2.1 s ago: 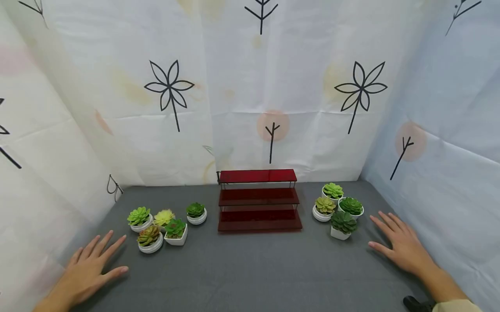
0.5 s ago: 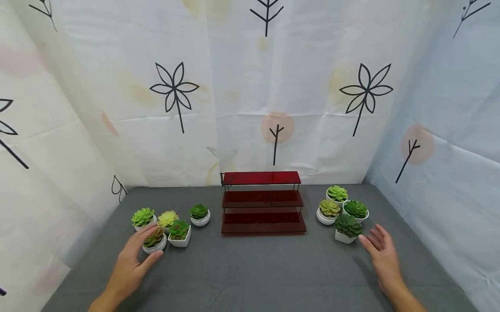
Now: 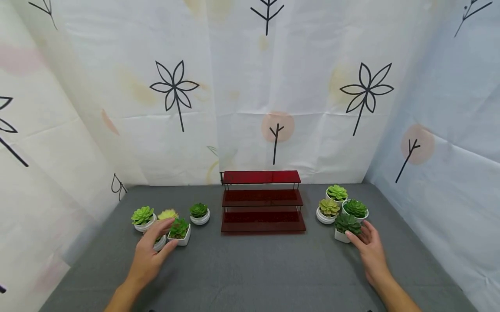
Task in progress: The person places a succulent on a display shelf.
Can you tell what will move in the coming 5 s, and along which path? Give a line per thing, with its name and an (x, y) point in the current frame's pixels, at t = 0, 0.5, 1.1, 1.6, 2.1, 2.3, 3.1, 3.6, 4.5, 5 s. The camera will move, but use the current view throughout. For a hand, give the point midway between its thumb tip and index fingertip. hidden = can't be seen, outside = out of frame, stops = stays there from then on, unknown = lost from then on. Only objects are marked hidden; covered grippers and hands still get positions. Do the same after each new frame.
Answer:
dark green succulent in square white pot: (347, 228) (347, 228) (346, 228) (345, 227) (340, 228) (337, 227) (325, 214) (316, 200) (299, 179) (291, 172)
left hand: (174, 231) (190, 221) (208, 215) (220, 214) stops
right hand: (358, 226) (350, 227) (348, 230) (347, 231) (343, 233) (340, 232) (326, 216) (318, 202) (301, 181) (293, 175)

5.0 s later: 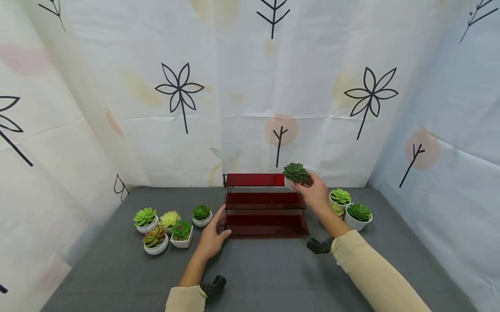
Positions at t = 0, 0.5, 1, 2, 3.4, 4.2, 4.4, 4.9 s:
dark green succulent in square white pot: (295, 175) (289, 172) (281, 171) (272, 169) stops
right hand: (296, 179) (292, 174) (286, 173) (276, 170) (274, 174) (281, 177) (284, 182) (296, 202)

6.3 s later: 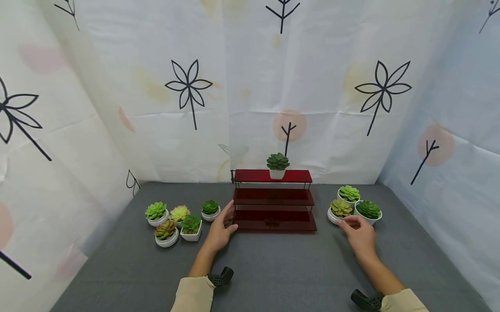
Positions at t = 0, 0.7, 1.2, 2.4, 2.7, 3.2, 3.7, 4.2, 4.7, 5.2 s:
yellow-green succulent in ribbed round white pot: (340, 211) (340, 211) (340, 210) (333, 200) (330, 190) (324, 177) (314, 168) (307, 166) stops
right hand: (342, 221) (347, 216) (341, 214) (334, 203) (331, 191) (324, 178) (316, 169) (308, 166) stops

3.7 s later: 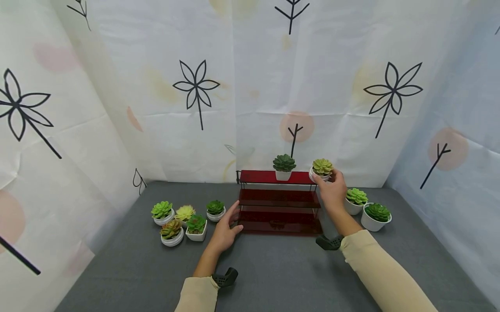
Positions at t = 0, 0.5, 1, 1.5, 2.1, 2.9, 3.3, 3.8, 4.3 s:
yellow-green succulent in ribbed round white pot: (321, 170) (314, 167) stops
right hand: (322, 172) (315, 168) (312, 170) (312, 170) (314, 174) (330, 186) (344, 192) (356, 202) (371, 209)

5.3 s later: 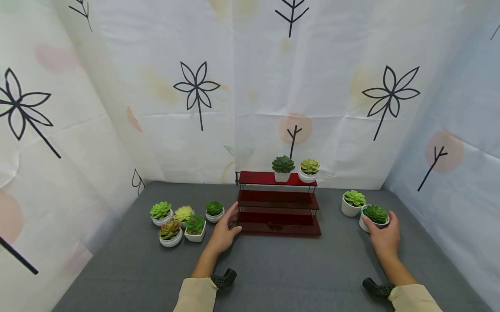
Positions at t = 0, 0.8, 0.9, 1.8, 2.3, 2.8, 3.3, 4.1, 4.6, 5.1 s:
green succulent in wide round white pot: (374, 218) (366, 222) (364, 223) (342, 213) (335, 204) (326, 201) (316, 198) (307, 197) (297, 195) (293, 195)
right hand: (381, 215) (373, 220) (371, 220) (346, 210) (338, 202) (329, 198) (319, 195) (310, 194) (300, 193) (295, 192)

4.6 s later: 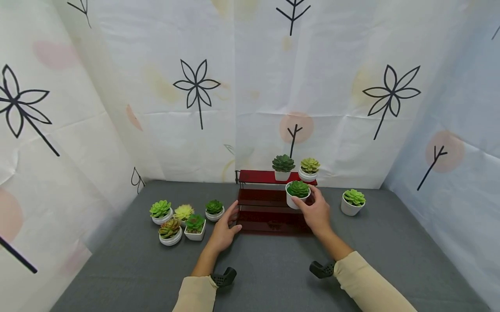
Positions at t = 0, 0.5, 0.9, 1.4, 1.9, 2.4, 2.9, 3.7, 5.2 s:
green succulent in wide round white pot: (298, 194) (293, 194) (289, 193) (285, 192) stops
right hand: (300, 192) (295, 191) (291, 190) (287, 190) (286, 188) (292, 189) (316, 196) (348, 208) (358, 203)

